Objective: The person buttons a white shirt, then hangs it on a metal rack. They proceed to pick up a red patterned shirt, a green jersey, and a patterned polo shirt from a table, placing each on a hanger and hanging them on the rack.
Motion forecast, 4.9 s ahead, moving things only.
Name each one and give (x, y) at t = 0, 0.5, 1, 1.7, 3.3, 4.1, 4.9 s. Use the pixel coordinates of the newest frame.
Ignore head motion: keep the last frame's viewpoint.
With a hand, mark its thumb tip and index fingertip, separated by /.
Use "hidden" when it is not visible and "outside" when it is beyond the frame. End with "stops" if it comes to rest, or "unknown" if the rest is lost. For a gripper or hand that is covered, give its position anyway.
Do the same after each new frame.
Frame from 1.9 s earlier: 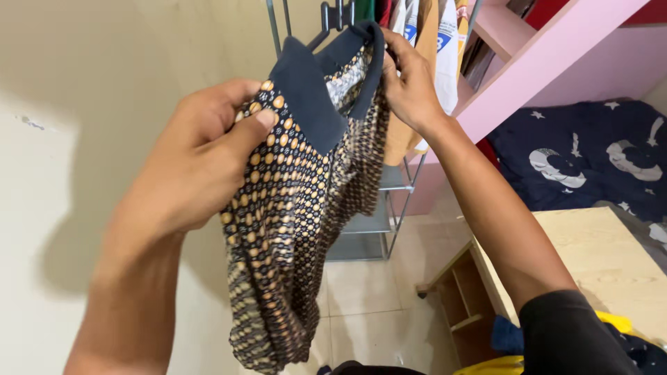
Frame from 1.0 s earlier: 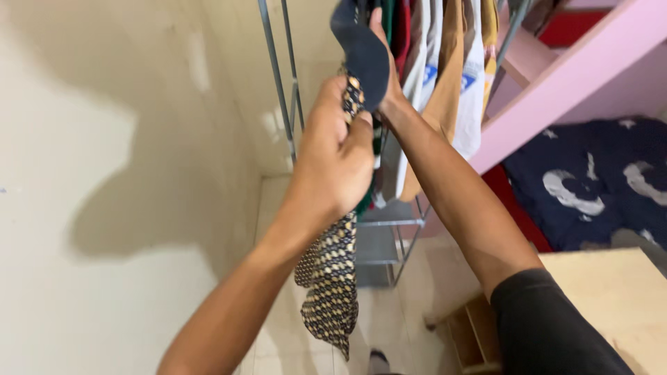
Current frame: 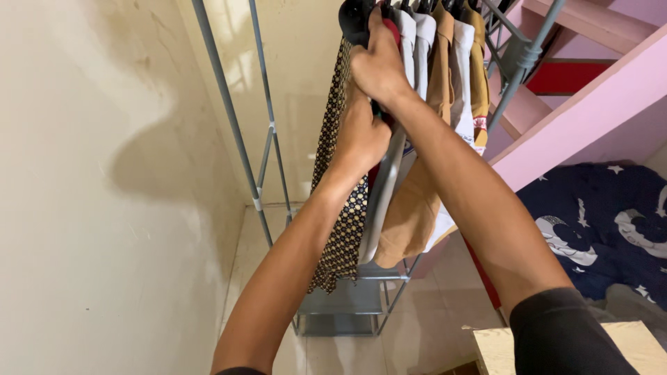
orange-and-black patterned polo shirt on hanger: (346, 214) (347, 185) (350, 188) (351, 213) (381, 282) hidden hidden
left hand: (381, 111)/(355, 66) (379, 82)/(369, 43) (377, 77)/(375, 45) (385, 108)/(363, 81) outside outside outside
right hand: (362, 46)/outside (368, 25)/outside (367, 22)/(363, 5) (349, 51)/outside outside outside outside

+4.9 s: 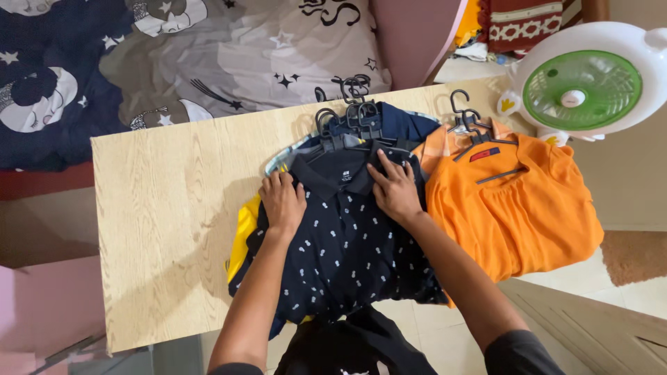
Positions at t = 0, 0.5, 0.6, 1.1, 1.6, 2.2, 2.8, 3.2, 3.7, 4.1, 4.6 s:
black polo shirt with small white print on hanger: (342, 240) (344, 235) (345, 233) (343, 221) (346, 228) (344, 228) (342, 248) stops
left hand: (301, 181)/(288, 175) (318, 168)/(315, 172) (316, 164)/(320, 171) (306, 171)/(313, 167) (290, 165)/(296, 162) (316, 157)/(300, 139) (314, 219)/(317, 205) (329, 245)/(318, 235) (330, 245)/(322, 239) (318, 240)/(310, 242) (317, 226)/(303, 234)
right hand: (377, 182)/(370, 163) (374, 171)/(371, 163) (374, 170)/(371, 161) (382, 159)/(374, 153) (391, 139)/(383, 140) (360, 150)/(361, 131) (379, 204)/(371, 192) (374, 237)/(376, 226) (375, 232)/(377, 226) (385, 230)/(391, 225) (386, 208)/(395, 209)

